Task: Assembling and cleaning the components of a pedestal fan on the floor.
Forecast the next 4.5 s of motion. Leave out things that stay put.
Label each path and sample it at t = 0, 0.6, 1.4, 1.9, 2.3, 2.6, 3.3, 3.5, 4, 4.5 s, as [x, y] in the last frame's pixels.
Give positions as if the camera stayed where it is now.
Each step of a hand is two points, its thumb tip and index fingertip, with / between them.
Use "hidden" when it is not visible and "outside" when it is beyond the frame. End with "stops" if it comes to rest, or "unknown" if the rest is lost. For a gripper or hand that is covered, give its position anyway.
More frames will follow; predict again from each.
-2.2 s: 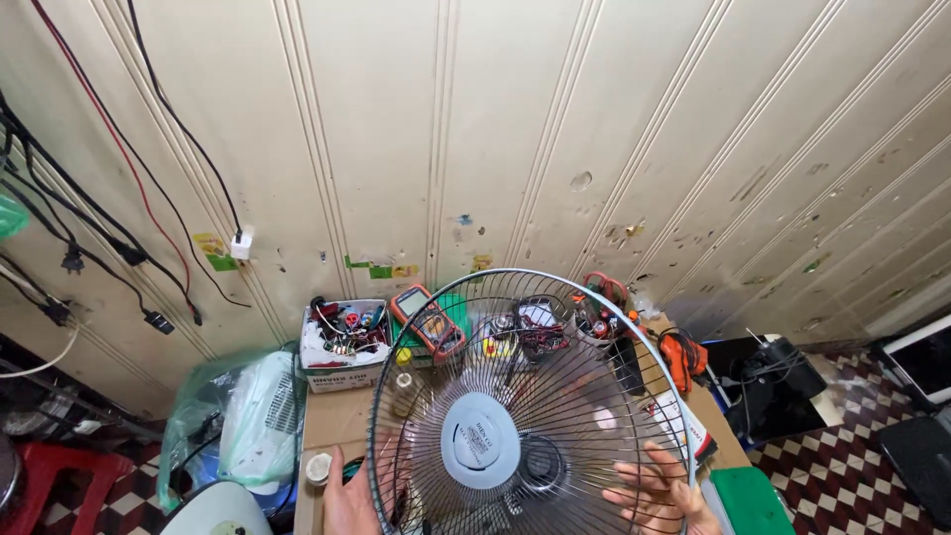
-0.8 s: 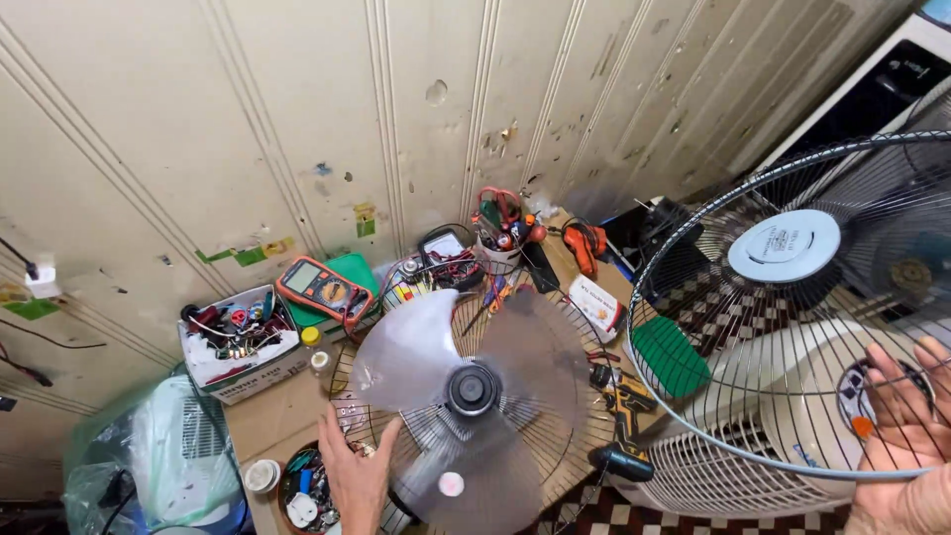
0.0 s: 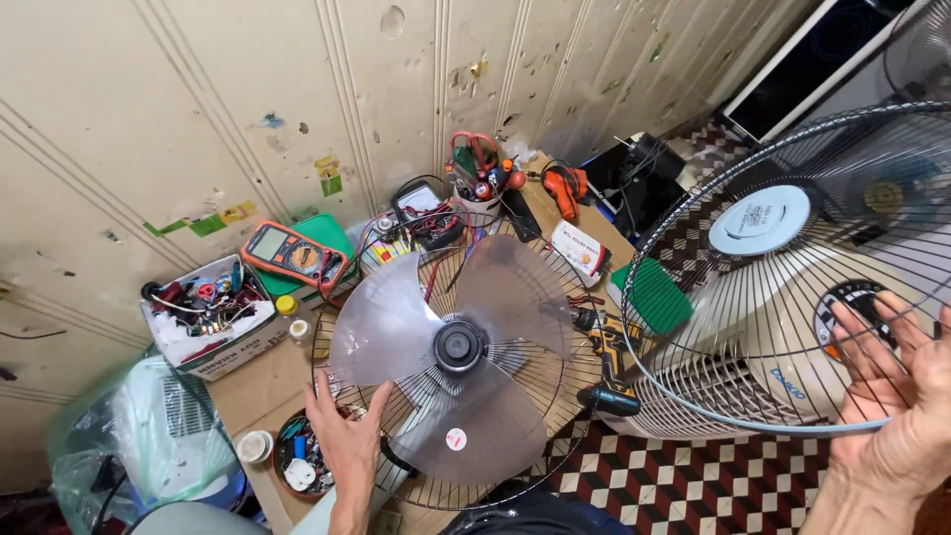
blue-rimmed front fan grille: [795, 270] [852, 278] [652, 269] [638, 275] stops
left hand: [388, 386]/[319, 371] [390, 375]/[325, 360] [388, 387]/[328, 376] [397, 375]/[338, 374] [400, 372]/[333, 368] [482, 373]/[436, 320] [481, 361]/[447, 316] [477, 360]/[447, 315] [473, 361]/[444, 311] [480, 368]/[449, 318]
right hand: [930, 348]/[922, 307] [849, 349]/[864, 312] [617, 343]/[603, 323] [607, 367]/[598, 331] [544, 333]/[539, 309] [470, 351]/[449, 329] [470, 354]/[457, 328] [468, 354]/[456, 326] [469, 352]/[457, 326] [461, 359]/[463, 333]

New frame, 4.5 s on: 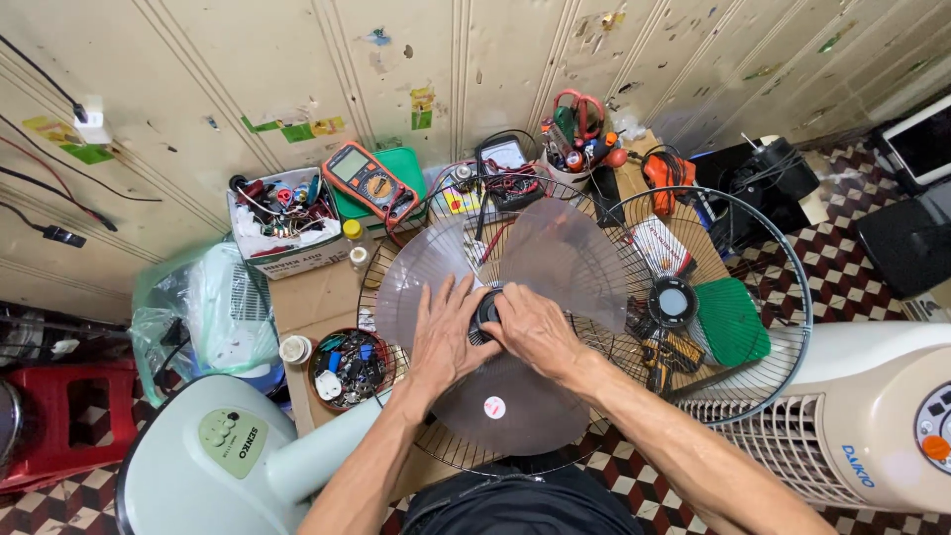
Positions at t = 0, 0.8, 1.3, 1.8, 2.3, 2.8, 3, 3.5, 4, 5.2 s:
black round blade cap: [492, 311] [497, 311] [495, 312] [495, 310] [495, 309] [494, 313] [498, 310] [499, 307] [504, 307] [515, 310]
left hand: [504, 349]/[488, 290] [451, 296]/[417, 277] [425, 257]/[429, 268] [443, 272]/[441, 258] [504, 355]/[472, 313] [516, 335]/[483, 303] [515, 336]/[479, 302] [507, 339]/[482, 304] stops
right hand: [488, 335]/[498, 310] [498, 329]/[503, 296] [497, 329]/[501, 297] [499, 328]/[503, 295] [491, 325]/[507, 305] [524, 322]/[507, 279] [526, 319]/[511, 279] [500, 328]/[503, 289] [497, 333]/[515, 297] [520, 336]/[521, 288]

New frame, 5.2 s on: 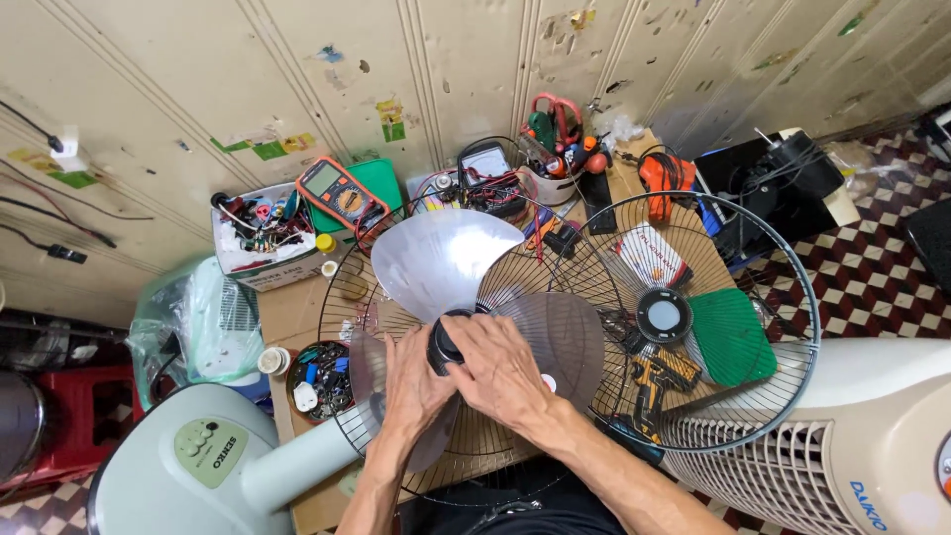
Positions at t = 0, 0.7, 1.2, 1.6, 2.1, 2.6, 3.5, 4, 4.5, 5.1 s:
translucent three-blade fan propeller: [453, 339] [452, 338] [461, 335] [450, 327] [466, 240] [832, 227] [661, 313] stops
black round blade cap: [452, 336] [444, 335] [536, 288] [678, 289] [715, 347] [734, 436] [727, 317] hidden hidden hidden
black wire rear fan grille: [471, 349] [471, 349] [471, 349] [471, 349] [471, 349] [471, 349] [471, 349] [458, 328] stops
left hand: [463, 365]/[433, 323] [463, 363]/[433, 321] [477, 364]/[433, 321] [464, 363]/[419, 312] [491, 282]/[453, 206] [814, 273]/[837, 178] [555, 259]/[553, 227] [434, 372]/[414, 344] [471, 348]/[443, 310] [473, 343]/[442, 314]
right hand: [453, 364]/[451, 315] [457, 355]/[445, 311] [535, 300]/[554, 264] [704, 290]/[705, 272] [730, 349]/[732, 346] [749, 441]/[756, 442] [720, 325]/[747, 313] [612, 304]/[614, 293] [602, 309]/[597, 308] [600, 309]/[586, 312]

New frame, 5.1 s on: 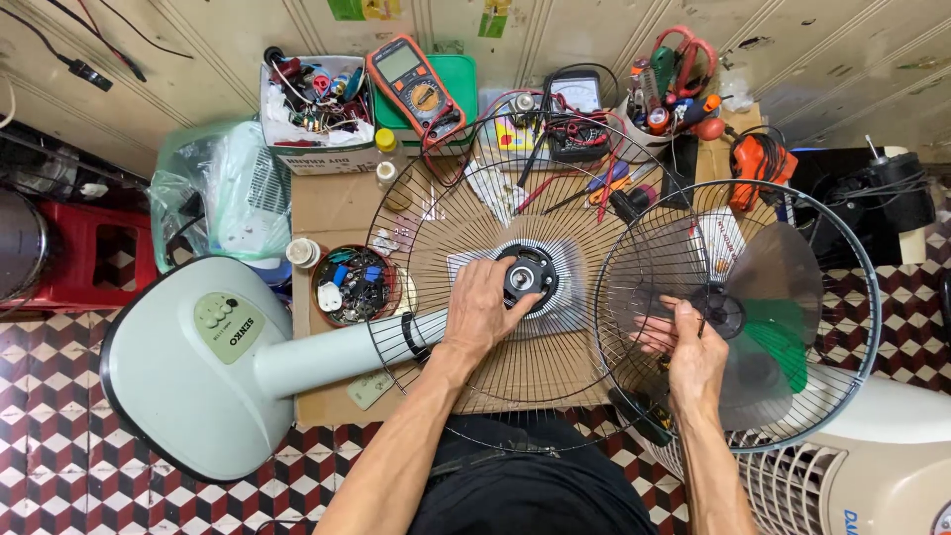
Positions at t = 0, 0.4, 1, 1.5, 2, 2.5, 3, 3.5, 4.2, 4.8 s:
black wire rear fan grille: [526, 275] [521, 280] [525, 279] [499, 283] [506, 281] stops
black plastic grille lock nut: [523, 278] [519, 278] [517, 281] [500, 280] [496, 280] [493, 284] [502, 283] [506, 279] [515, 281] [518, 280]
left hand: [535, 299]/[511, 260] [534, 303]/[508, 254] [532, 300]/[507, 269] [401, 264]/[365, 235] [379, 307]/[374, 280] [379, 309]/[377, 277] [357, 304]/[339, 275] [489, 300]/[498, 261] [482, 306]/[504, 256] [506, 309]/[482, 301]
right hand: [686, 302]/[661, 299] [687, 299]/[660, 298] [683, 302]/[658, 306] [629, 311]/[676, 299] [493, 293]/[540, 272] [521, 306]/[518, 254] [511, 297]/[533, 275] [507, 313]/[547, 285] [556, 305]/[565, 291] [565, 313]/[570, 297]

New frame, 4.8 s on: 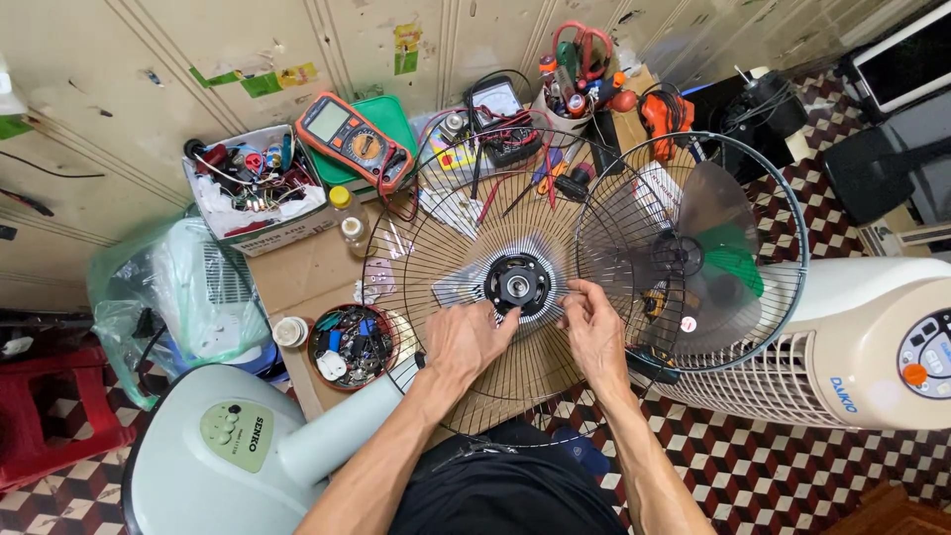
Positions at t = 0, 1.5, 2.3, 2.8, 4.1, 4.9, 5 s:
blue-rimmed front fan grille: [695, 259] [695, 259] [695, 259] [695, 259] [816, 258] [669, 190] [668, 191]
translucent three-blade fan propeller: [681, 256] [681, 256] [681, 256] [681, 256] [809, 237] [650, 160] [642, 164]
black wire rear fan grille: [516, 285] [516, 285] [512, 300] [534, 279] [437, 109] [629, 178] [629, 187]
black plastic grille lock nut: [517, 285] [659, 311] [640, 319] [640, 319] [859, 305] [616, 271] [615, 265]
left hand: [516, 316]/[490, 316] [665, 336]/[656, 279] [386, 345]/[395, 335] [372, 333]/[387, 320] [336, 241]/[329, 217] [516, 263]/[501, 221] [515, 266]/[503, 228]
right hand: [570, 301]/[568, 285] [669, 334]/[682, 309] [677, 300]/[662, 286] [753, 342]/[715, 321] [790, 377]/[795, 361] [757, 311]/[743, 302] [762, 302]/[742, 306]

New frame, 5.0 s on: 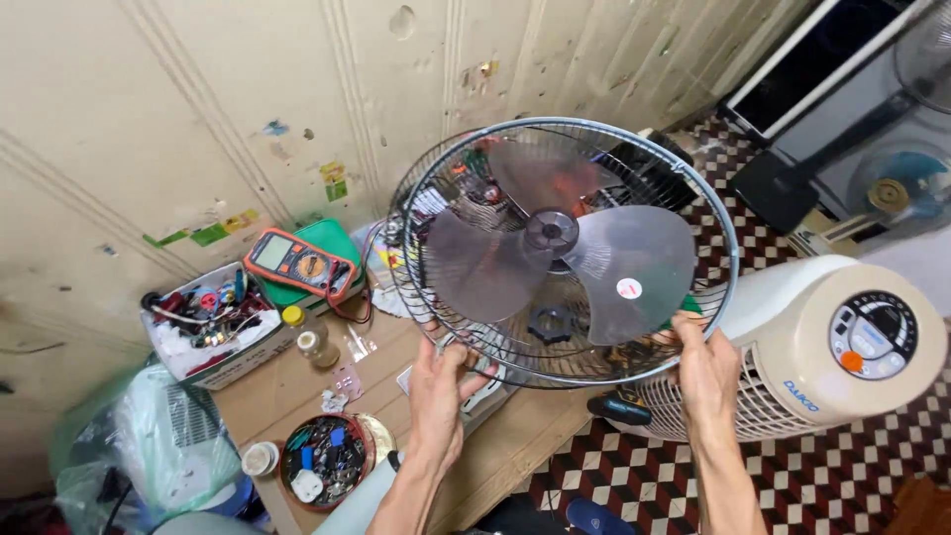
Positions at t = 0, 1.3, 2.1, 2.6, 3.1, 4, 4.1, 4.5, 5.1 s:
blue-rimmed front fan grille: [576, 250] [186, 489] outside outside outside outside stops
translucent three-blade fan propeller: [551, 232] [166, 524] outside outside outside outside stops
black wire rear fan grille: [541, 256] [187, 520] outside outside outside outside stops
black plastic grille lock nut: [553, 322] [213, 420] outside hidden hidden hidden hidden hidden hidden
left hand: [461, 347]/[446, 315] outside outside outside outside outside outside outside outside
right hand: [681, 324]/[671, 331] [381, 437]/[355, 399] outside outside outside outside outside outside outside

